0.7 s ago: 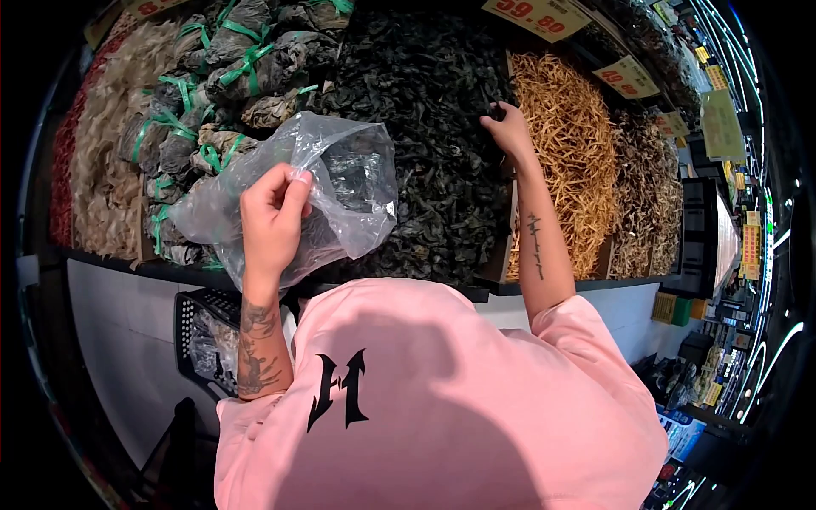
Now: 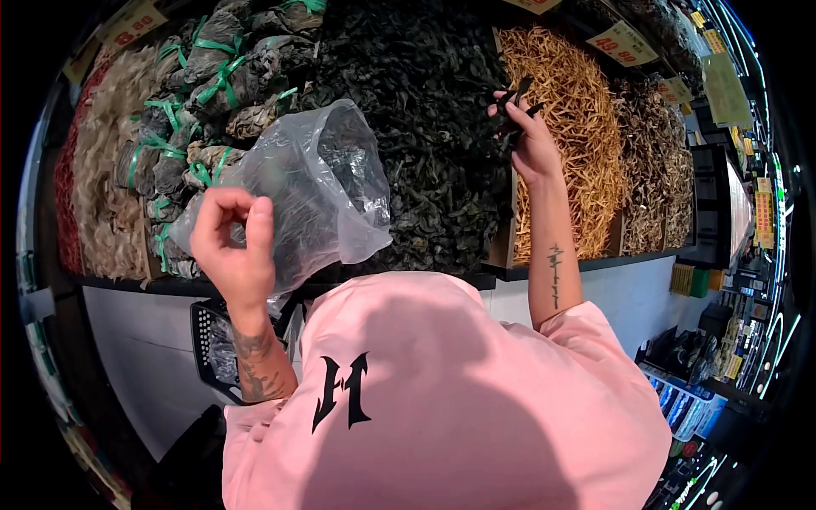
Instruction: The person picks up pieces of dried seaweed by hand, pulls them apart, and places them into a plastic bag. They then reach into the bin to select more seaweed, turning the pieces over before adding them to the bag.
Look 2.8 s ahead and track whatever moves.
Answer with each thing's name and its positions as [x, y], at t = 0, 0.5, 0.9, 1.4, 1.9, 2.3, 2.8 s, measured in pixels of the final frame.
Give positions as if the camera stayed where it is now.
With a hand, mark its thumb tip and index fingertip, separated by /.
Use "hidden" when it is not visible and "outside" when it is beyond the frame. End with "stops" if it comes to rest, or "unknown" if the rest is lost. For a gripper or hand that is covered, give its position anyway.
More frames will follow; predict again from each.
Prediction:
bunch of dark dried seaweed: [513, 112] [511, 158] [503, 179] [490, 201] [499, 212] [509, 219] [509, 217]
left hand: [270, 200]/[259, 210] [453, 215]/[448, 180] [457, 208]/[460, 190] [452, 204]/[446, 189] [443, 212]/[445, 186] [441, 215]/[443, 195] [441, 211]/[437, 204]
right hand: [508, 106]/[496, 97] [516, 148]/[498, 131] [498, 180]/[485, 147] [469, 217]/[468, 182] [472, 237]/[477, 199] [479, 244]/[483, 208] [477, 236]/[485, 206]

